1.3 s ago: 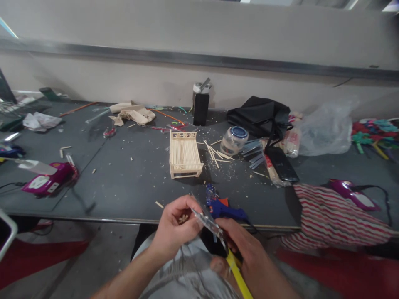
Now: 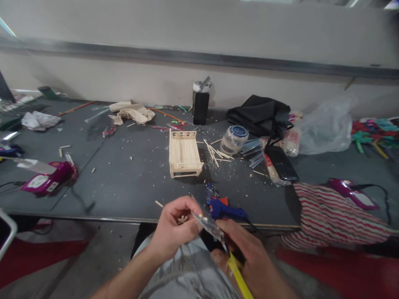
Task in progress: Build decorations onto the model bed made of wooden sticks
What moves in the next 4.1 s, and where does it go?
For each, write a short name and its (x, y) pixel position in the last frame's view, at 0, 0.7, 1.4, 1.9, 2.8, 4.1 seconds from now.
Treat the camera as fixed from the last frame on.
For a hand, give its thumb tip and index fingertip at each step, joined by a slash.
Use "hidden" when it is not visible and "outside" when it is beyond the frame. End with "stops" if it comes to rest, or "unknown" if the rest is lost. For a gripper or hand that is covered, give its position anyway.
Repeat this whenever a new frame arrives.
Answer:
scissors with yellow and red handles: (224, 243) (258, 198) stops
blue hot glue gun: (219, 208) (219, 208) (219, 208) (219, 208) (216, 205) (219, 187)
small wooden star ornament: (200, 216) (192, 199) (195, 204) (200, 177) (187, 179) (187, 178)
left hand: (204, 223)/(198, 221) (190, 200)/(192, 200) (195, 209)/(191, 207) (189, 186)/(188, 183) (184, 182)/(184, 184) (183, 181)/(184, 182)
right hand: (218, 247)/(213, 227) (259, 206)/(259, 192) (200, 205)/(198, 208) (206, 180)/(204, 181) (229, 214)/(222, 200) (214, 192)/(210, 198)

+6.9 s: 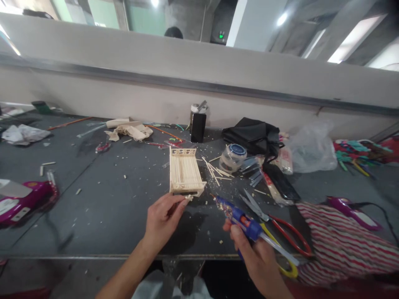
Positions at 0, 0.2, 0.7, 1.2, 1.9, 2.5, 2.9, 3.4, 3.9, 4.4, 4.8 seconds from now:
blue hot glue gun: (241, 222) (235, 216) (232, 211) (232, 210) (233, 209) (232, 209) (232, 209) (238, 224) (242, 230) stops
small wooden star ornament: (189, 198) (189, 198) (189, 197) (189, 197) (189, 197) (189, 197) (189, 197) (190, 199) (210, 230) (229, 243) (228, 243)
left hand: (185, 202)/(186, 202) (185, 202)/(186, 201) (184, 201)/(186, 201) (184, 200)/(186, 200) (184, 200)/(186, 200) (185, 200)/(187, 200) (185, 200)/(187, 201) (185, 201)/(186, 203) (207, 233)/(203, 237) (208, 237)/(202, 250) (209, 240)/(210, 240)
right hand: (234, 229)/(228, 223) (227, 221)/(219, 221) (223, 216)/(215, 219) (224, 214)/(217, 220) (223, 213)/(218, 223) (223, 212)/(219, 223) (222, 212)/(216, 220) (234, 230)/(240, 221) (242, 242)/(235, 237) (238, 245)/(233, 249) (237, 245)/(232, 252)

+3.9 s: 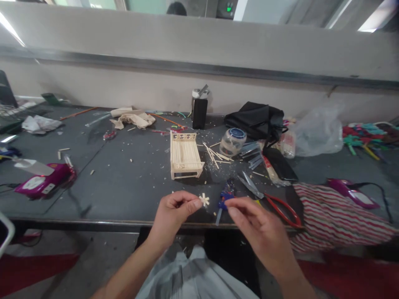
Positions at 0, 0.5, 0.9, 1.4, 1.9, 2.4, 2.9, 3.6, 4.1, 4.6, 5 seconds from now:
small wooden star ornament: (204, 200) (220, 210) (220, 210) (216, 209) (211, 206) (213, 209) (209, 212) (210, 211) (212, 219) stops
left hand: (201, 202)/(198, 206) (202, 205)/(198, 216) (203, 208)/(205, 209) (214, 214)/(212, 212) (210, 209)/(209, 212) (205, 205)/(208, 214) (211, 212)/(206, 216) (211, 212)/(210, 217) (212, 216)/(210, 225) (211, 221)/(209, 227) (212, 221)/(209, 225)
right hand: (231, 208)/(226, 206) (228, 211)/(224, 215) (227, 211)/(223, 218) (222, 210)/(219, 215) (220, 208)/(216, 210) (217, 210)/(216, 215) (218, 209)/(216, 212) (215, 210)/(215, 214) (213, 212)/(214, 220) (211, 214)/(215, 224) (211, 215)/(216, 223)

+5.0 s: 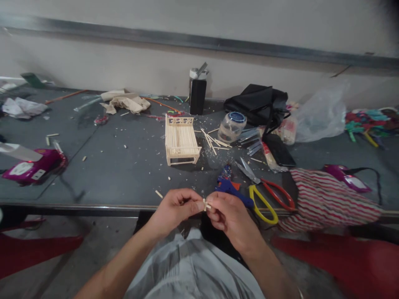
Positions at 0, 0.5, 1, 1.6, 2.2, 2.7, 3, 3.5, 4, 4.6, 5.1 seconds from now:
small wooden star ornament: (206, 204) (204, 202) (200, 194) (203, 202) (202, 202) (203, 202) (203, 204) (202, 205) (204, 266) (202, 269) (207, 229)
left hand: (206, 204)/(203, 209) (204, 201)/(201, 206) (200, 193)/(198, 200) (203, 202)/(201, 208) (201, 202)/(199, 208) (202, 203)/(201, 209) (205, 206)/(202, 212) (201, 204)/(198, 213) (206, 265)/(199, 279) (204, 269)/(196, 284) (208, 233)/(198, 240)
right hand: (206, 199)/(211, 206) (205, 196)/(209, 205) (205, 199)/(205, 201) (206, 208)/(204, 214) (204, 207)/(203, 213) (207, 203)/(204, 204) (206, 205)/(207, 210) (207, 204)/(203, 206) (206, 271)/(211, 278) (200, 274)/(207, 285) (218, 221)/(208, 227)

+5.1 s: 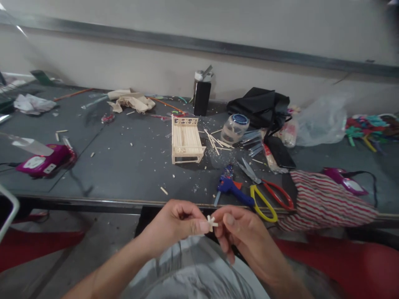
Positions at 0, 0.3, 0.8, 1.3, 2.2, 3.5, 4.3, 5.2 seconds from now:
small wooden star ornament: (211, 223) (212, 209) (208, 193) (196, 163) (196, 154) stops
left hand: (213, 225)/(203, 232) (203, 200)/(207, 217) (209, 195)/(206, 201) (195, 166)/(192, 170) (190, 158)/(193, 152) (196, 153)/(198, 151) (196, 153)/(198, 151) (188, 158)/(188, 149)
right hand: (222, 215)/(212, 221) (216, 207)/(216, 215) (212, 195)/(211, 204) (205, 164)/(204, 161) (205, 153)/(202, 153) (205, 152)/(202, 151) (204, 153)/(204, 145) (201, 150)/(199, 149)

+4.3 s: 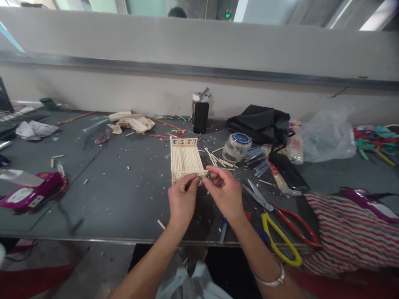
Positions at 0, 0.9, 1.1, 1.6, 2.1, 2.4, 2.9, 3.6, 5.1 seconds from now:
left hand: (198, 178)/(200, 176) (189, 185)/(189, 175) (193, 178)/(192, 170) (201, 175)/(194, 176) (199, 174)/(194, 175) (203, 174)/(193, 175) (201, 173)/(193, 174) stops
right hand: (206, 178)/(206, 168) (202, 175)/(200, 173) stops

